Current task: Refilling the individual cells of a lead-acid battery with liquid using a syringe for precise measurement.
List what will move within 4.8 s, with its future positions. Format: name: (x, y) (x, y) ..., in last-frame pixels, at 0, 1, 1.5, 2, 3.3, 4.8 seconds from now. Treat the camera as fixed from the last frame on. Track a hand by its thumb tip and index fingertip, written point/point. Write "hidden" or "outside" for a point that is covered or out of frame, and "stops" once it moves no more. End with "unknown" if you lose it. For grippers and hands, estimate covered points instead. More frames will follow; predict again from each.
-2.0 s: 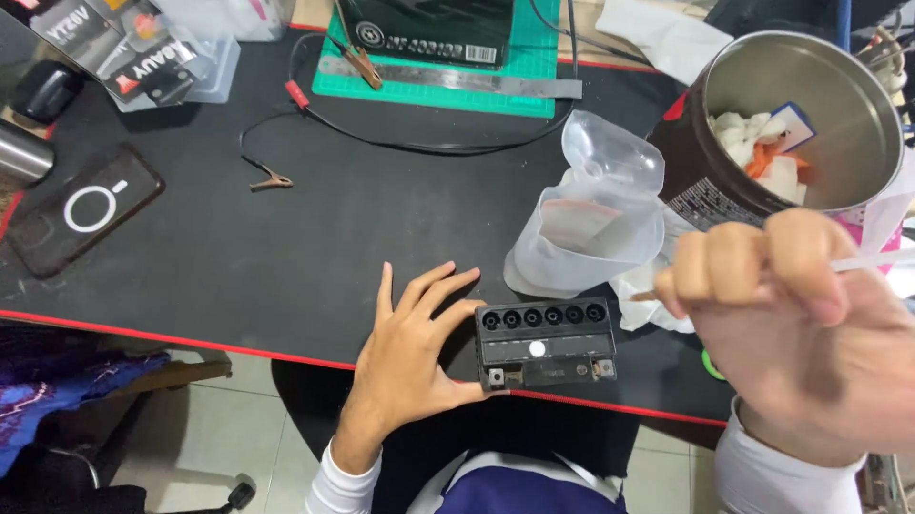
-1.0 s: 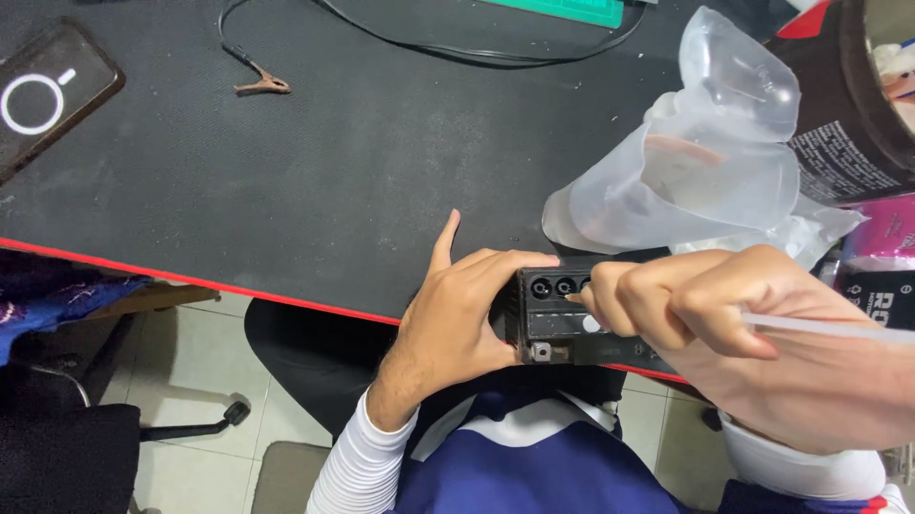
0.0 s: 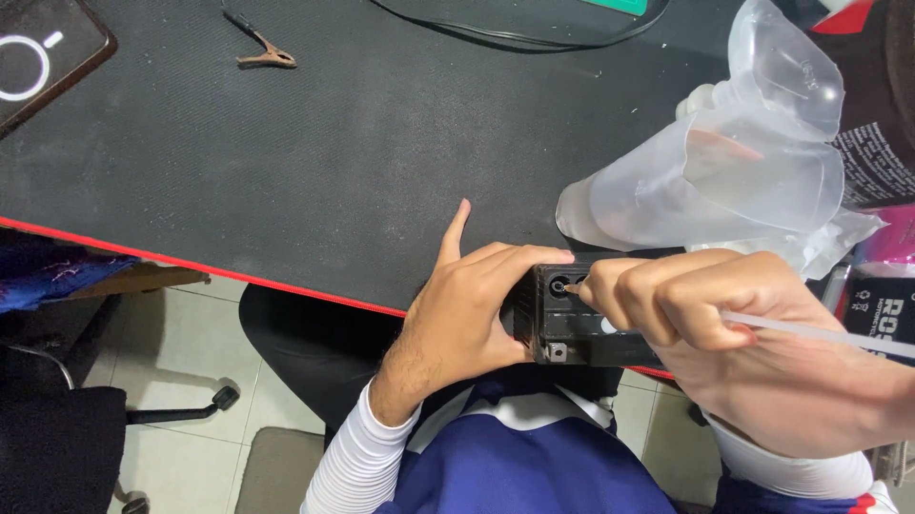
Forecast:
thin clear syringe with needle: (725, 316) (711, 313) (814, 336) outside hidden hidden
left hand: (559, 333)/(570, 261) (557, 332)/(567, 260) (564, 340)/(567, 259) (567, 392)/(526, 236) (680, 135)/(754, 156) (748, 137)/(852, 76)
right hand: (673, 315)/(752, 324) (731, 297)/(740, 337) (867, 325)/(815, 367) outside (764, 171)/(793, 164) (769, 165)/outside

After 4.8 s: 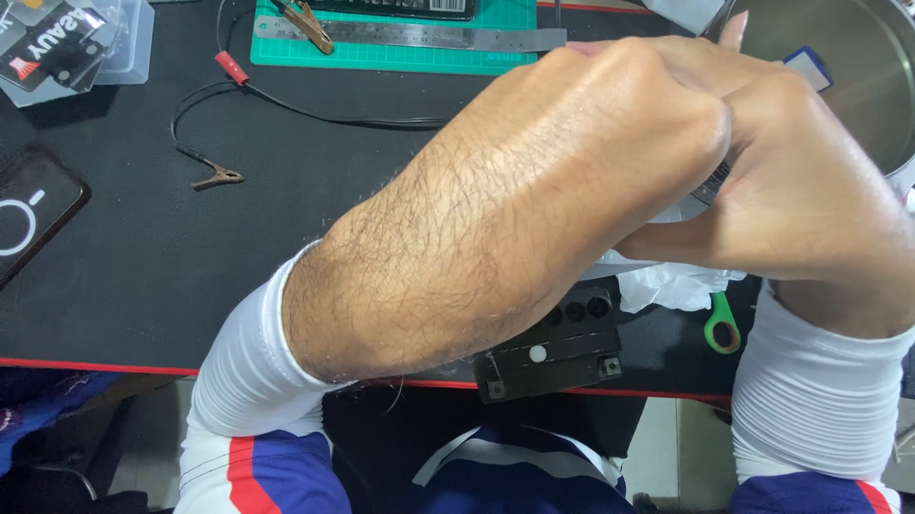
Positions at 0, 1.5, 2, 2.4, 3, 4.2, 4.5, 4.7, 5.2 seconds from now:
left hand: (600, 192)/(666, 132) (502, 118)/(513, 111) (489, 131)/(497, 131) (542, 156)/(549, 168) (595, 184)/(613, 205) (575, 170)/(661, 154) (602, 167)/(711, 133) (576, 186)/(574, 204) (580, 166)/(574, 180)
right hand: (594, 227)/(570, 56) (600, 240)/(589, 63) (646, 162)/(598, 67) (600, 219)/(582, 42) (593, 241)/(607, 172) (608, 227)/(604, 141) (622, 220)/(618, 181) (610, 227)/(668, 193) (614, 221)/(669, 193)

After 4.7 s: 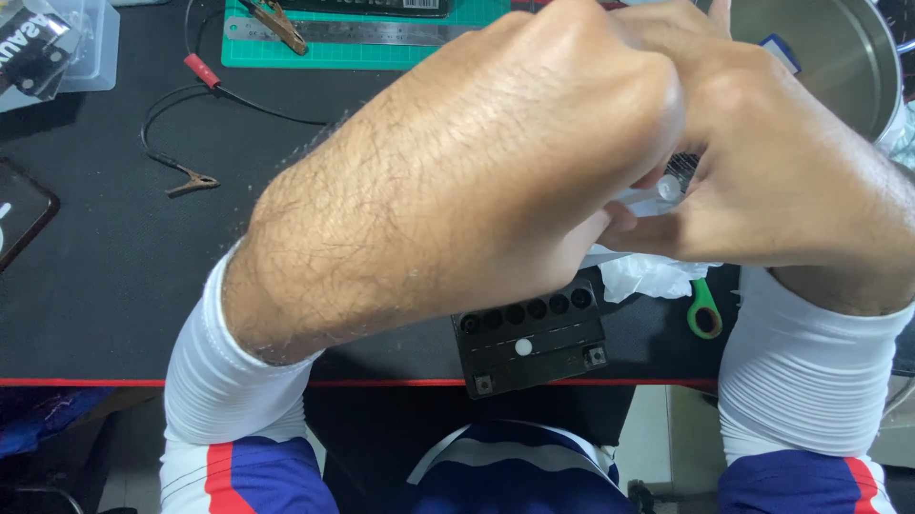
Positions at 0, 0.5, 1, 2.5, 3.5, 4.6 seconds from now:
left hand: (543, 173)/(539, 190) (545, 153)/(537, 166) (420, 93)/(413, 79) (411, 163)/(407, 111) (469, 431)/(429, 190) (496, 377)/(489, 306)
right hand: (580, 214)/(634, 177) (584, 208)/(635, 177) (576, 217)/(578, 113) (622, 167)/(661, 158) (674, 182)/(732, 232) unknown

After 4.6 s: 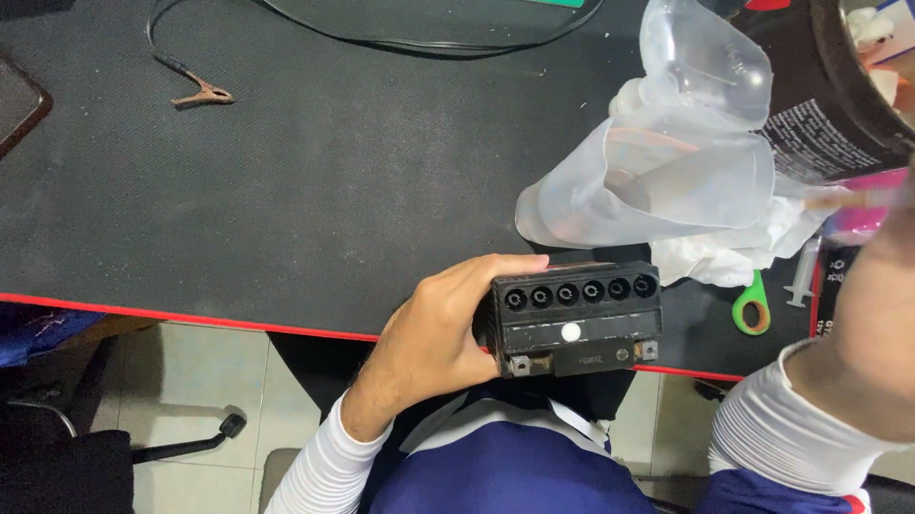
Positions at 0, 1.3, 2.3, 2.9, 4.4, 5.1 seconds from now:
thin clear syringe with needle: hidden (698, 331) (692, 337) (698, 342) outside hidden
small black six-cell battery: (575, 320) (574, 319) (572, 319) (570, 319) (597, 324) (597, 324)
left hand: (537, 344)/(542, 266) (535, 345)/(537, 269) (542, 352)/(537, 271) (542, 350)/(541, 270) (552, 391)/(496, 257) (627, 156)/(677, 183)

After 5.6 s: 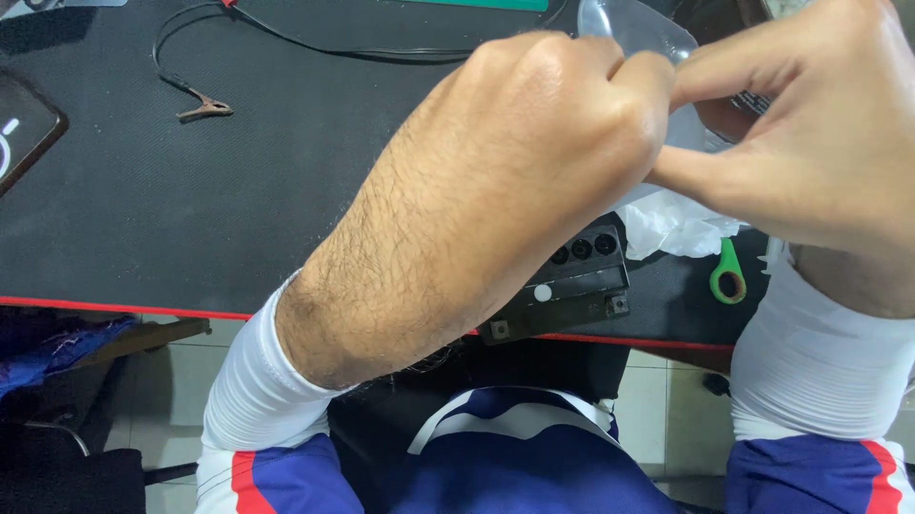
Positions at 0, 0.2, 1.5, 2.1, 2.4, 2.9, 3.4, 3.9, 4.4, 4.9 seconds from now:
thin clear syringe with needle: hidden hidden hidden hidden (639, 131) (659, 143) (633, 138) (655, 148) (617, 132) (618, 142)
left hand: (522, 118)/(588, 148) (536, 126)/(602, 132) (661, 47)/(718, 37) (638, 91)/(678, 110) (634, 111)/(609, 140) (679, 126)/(640, 136) (736, 170)/(667, 118) (700, 127)/(654, 146) (742, 163)/(673, 121) (684, 160)/(637, 109)
right hand: (621, 128)/(691, 161) (617, 140)/(658, 157) (647, 92)/(660, 86) (671, 137)/(709, 135) (605, 146)/(697, 157) (630, 149)/(718, 149) (617, 181)/(651, 155) (617, 152)/(731, 135) (583, 161)/(693, 142) (595, 180)/(659, 151)

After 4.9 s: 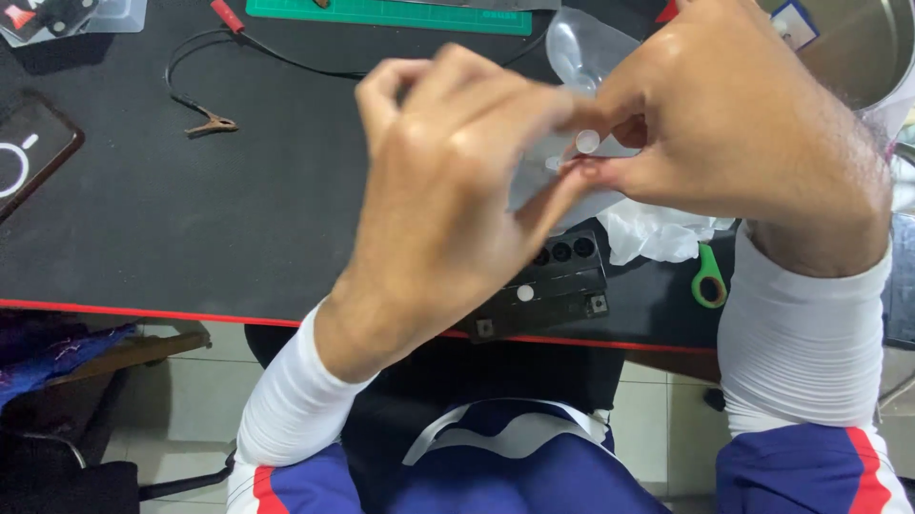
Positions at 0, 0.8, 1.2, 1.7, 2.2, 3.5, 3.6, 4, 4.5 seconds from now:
thin clear syringe with needle: (582, 147) (680, 69) (758, 65) (771, 145) (771, 225) (589, 274) (588, 284) (584, 268) (576, 263)
left hand: (632, 159)/(588, 115) (524, 246)/(518, 56) (406, 315)/(386, 254) (424, 305)/(389, 251) (428, 320)/(390, 253) (489, 312)/(477, 248) stops
right hand: (567, 183)/(626, 157) (676, 40)/(667, 64) (814, 30)/(799, 37) (870, 165)/(859, 164) (825, 239)/(822, 242) (684, 268)/(727, 267) (680, 261)/(717, 281) (682, 260)/(722, 272) (667, 257)/(708, 277)

